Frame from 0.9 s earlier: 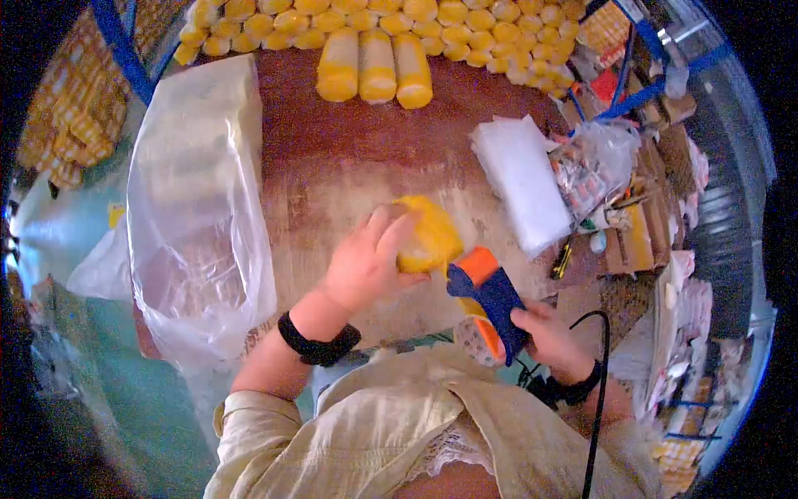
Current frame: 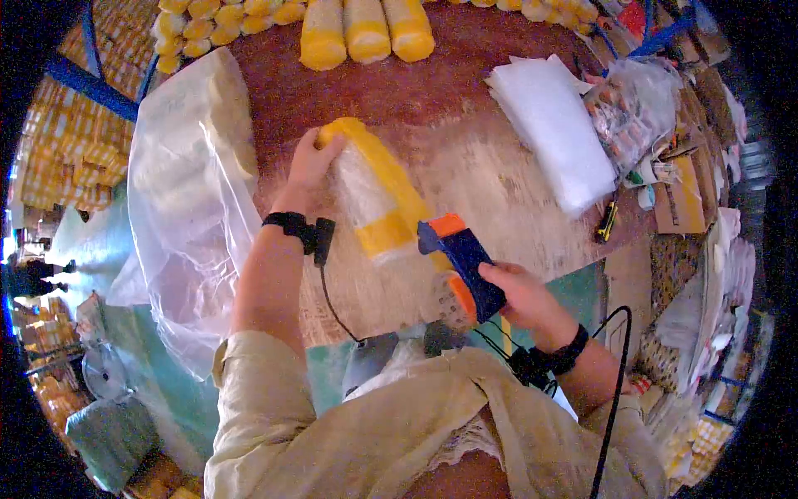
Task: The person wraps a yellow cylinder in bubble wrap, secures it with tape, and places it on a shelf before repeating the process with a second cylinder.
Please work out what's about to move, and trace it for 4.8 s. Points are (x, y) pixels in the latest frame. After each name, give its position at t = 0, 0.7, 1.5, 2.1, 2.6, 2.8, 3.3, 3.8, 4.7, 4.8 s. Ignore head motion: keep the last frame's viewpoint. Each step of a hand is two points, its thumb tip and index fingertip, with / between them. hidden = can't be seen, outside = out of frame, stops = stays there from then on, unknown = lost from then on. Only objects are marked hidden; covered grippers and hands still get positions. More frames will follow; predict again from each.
foam-wrapped cylinder with yellow tape: (370, 190) (374, 188) (412, 186) (423, 193) (419, 210) (403, 226) (402, 241) (396, 204) (363, 188) (359, 187)
orange and blue tape dispenser: (460, 268) (465, 300) (448, 305) (427, 324) (351, 317) (364, 285) (384, 299) (374, 337) (348, 312) (342, 307)
left hand: (343, 137)/(334, 133) (376, 249)/(376, 194) (389, 217)/(436, 190) (400, 212)/(445, 191) (412, 230)/(446, 192) (421, 224)/(448, 183) (417, 234)/(423, 257) (397, 168)/(439, 185) (342, 220)/(347, 180) (348, 222)/(349, 179)
right hand: (482, 265)/(464, 276) (487, 302)/(470, 302) (463, 307)/(440, 303) (428, 322)/(406, 321) (365, 319)/(340, 301) (372, 294)/(351, 281) (396, 302)/(373, 291) (374, 350)/(356, 340) (346, 308)/(336, 314) (343, 304)/(330, 309)

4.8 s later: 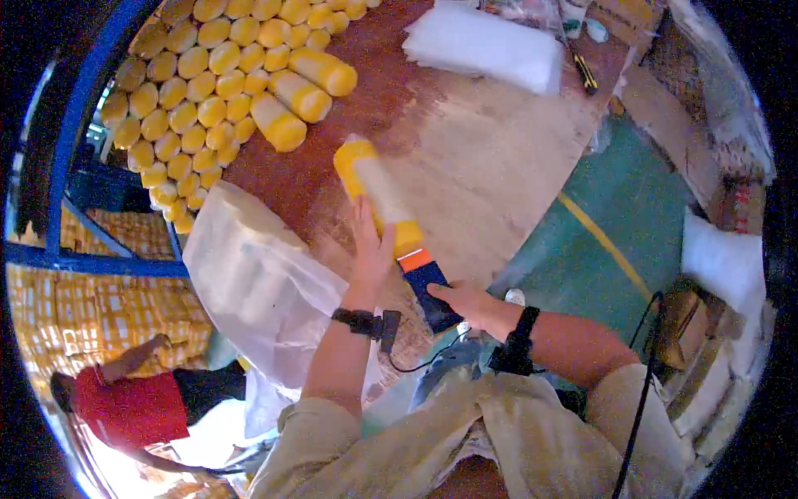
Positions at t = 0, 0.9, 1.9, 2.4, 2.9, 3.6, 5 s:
foam-wrapped cylinder with yellow tape: (379, 197) (367, 204) (344, 212) (346, 214) (348, 217) (337, 238) (386, 263)
orange and blue tape dispenser: (428, 289) (436, 251) (411, 208) (397, 201) (387, 158) (418, 149) (418, 149)
left hand: (391, 227)/(367, 196) (389, 219)/(345, 189) (360, 233)/(322, 212) (363, 235)/(323, 213) (360, 239)/(322, 217) (369, 279)/(332, 266) (347, 303)/(344, 297)
right hand: (428, 288)/(424, 301) (444, 262)/(446, 255) (430, 214)/(429, 200) (412, 189)/(411, 189) (399, 177)/(405, 162) (420, 191)/(404, 179) (385, 213)/(379, 202)

